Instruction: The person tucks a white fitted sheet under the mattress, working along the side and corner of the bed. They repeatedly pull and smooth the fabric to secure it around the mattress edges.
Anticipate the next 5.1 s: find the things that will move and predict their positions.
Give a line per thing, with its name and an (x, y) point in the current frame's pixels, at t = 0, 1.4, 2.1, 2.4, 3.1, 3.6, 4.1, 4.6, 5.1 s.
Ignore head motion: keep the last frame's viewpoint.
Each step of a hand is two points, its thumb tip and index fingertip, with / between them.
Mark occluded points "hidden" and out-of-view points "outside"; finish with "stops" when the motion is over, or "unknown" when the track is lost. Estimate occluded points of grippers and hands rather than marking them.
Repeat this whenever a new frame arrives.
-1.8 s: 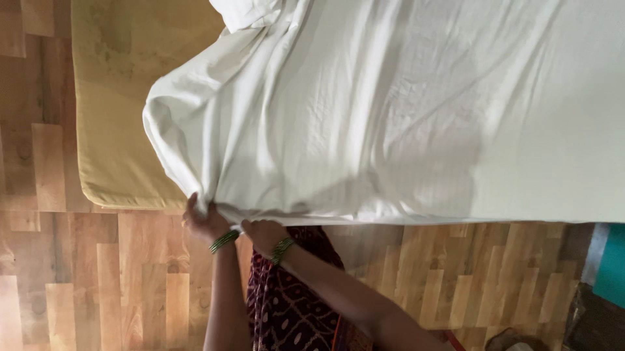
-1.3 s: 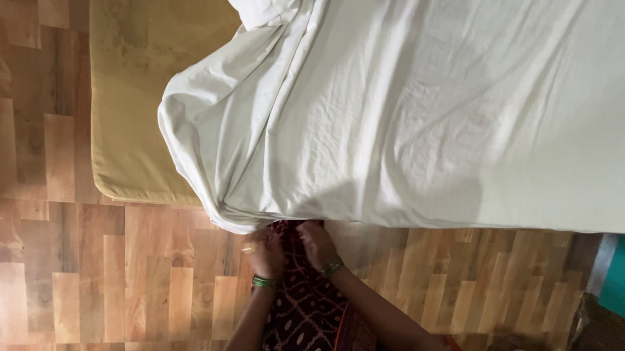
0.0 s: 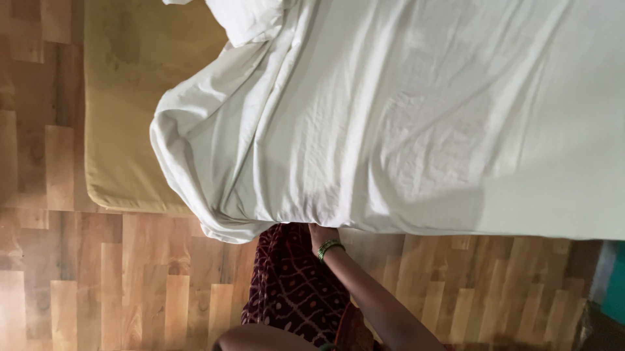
white fitted sheet: (395, 119) (396, 111) (387, 122) (389, 126) (394, 133) (396, 134) (388, 132) (388, 126) (395, 116)
left hand: (348, 260)/(357, 243) (297, 224)/(291, 214) (289, 241)/(286, 222) (281, 241)/(276, 219) (275, 228)/(275, 216) (273, 229)/(275, 217) (261, 243)/(266, 220) (265, 240)/(264, 217) (270, 225)/(270, 221)
right hand: (320, 241)/(311, 216) (298, 233)/(297, 218) (296, 236)/(293, 212) (278, 241)/(282, 215) (267, 225)/(280, 207) (275, 232)/(280, 209) (268, 242)/(275, 216) (266, 237)/(269, 216) (269, 211)/(266, 207)

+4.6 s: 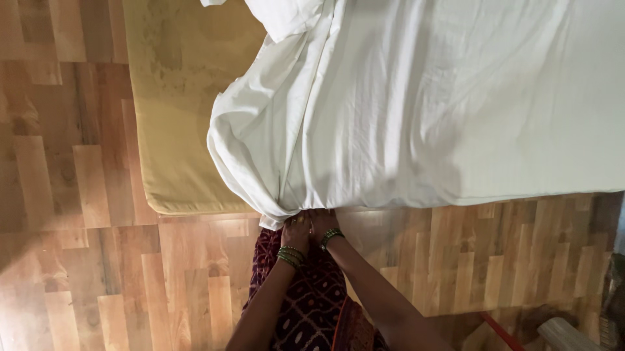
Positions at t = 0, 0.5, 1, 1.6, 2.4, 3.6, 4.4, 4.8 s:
white fitted sheet: (420, 105) (425, 95) (424, 95) (423, 95) (423, 90) (426, 100) (415, 106) (379, 98)
left hand: (309, 231)/(305, 209) (311, 216)/(309, 212) (311, 216)/(313, 209) (305, 225)/(302, 217) (296, 225)/(296, 210) (291, 223)/(292, 208) (259, 100)/(237, 85) (165, 109)/(161, 110)
right hand: (308, 228)/(308, 208) (310, 202)/(303, 199) (304, 217)/(307, 212) (302, 228)/(303, 214) (298, 233)/(297, 213) (295, 231)/(296, 217) (233, 151)/(251, 136) (190, 172)/(186, 157)

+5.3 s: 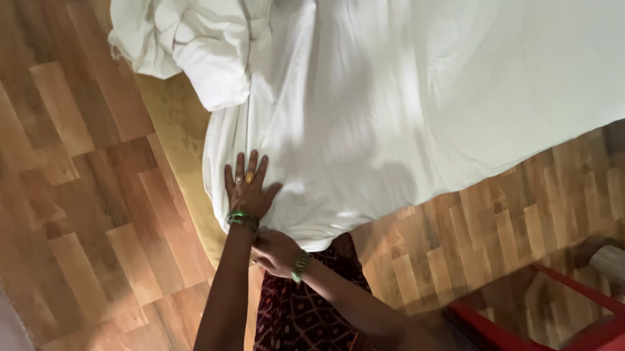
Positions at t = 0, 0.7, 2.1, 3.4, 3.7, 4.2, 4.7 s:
white fitted sheet: (400, 98) (400, 98) (398, 116) (394, 114) (396, 116) (382, 120) (379, 122)
left hand: (281, 181)/(266, 155) (245, 171)/(240, 161) (243, 245)/(247, 234) (314, 253)/(316, 245) (249, 273)/(247, 265) (225, 286)/(224, 272) (194, 268)/(197, 262)
right hand: (259, 253)/(250, 242) (278, 206)/(279, 206) (302, 257)/(307, 250) (333, 234)/(335, 227) (310, 253)/(309, 246) (300, 267)/(294, 251) (301, 264)/(294, 251)

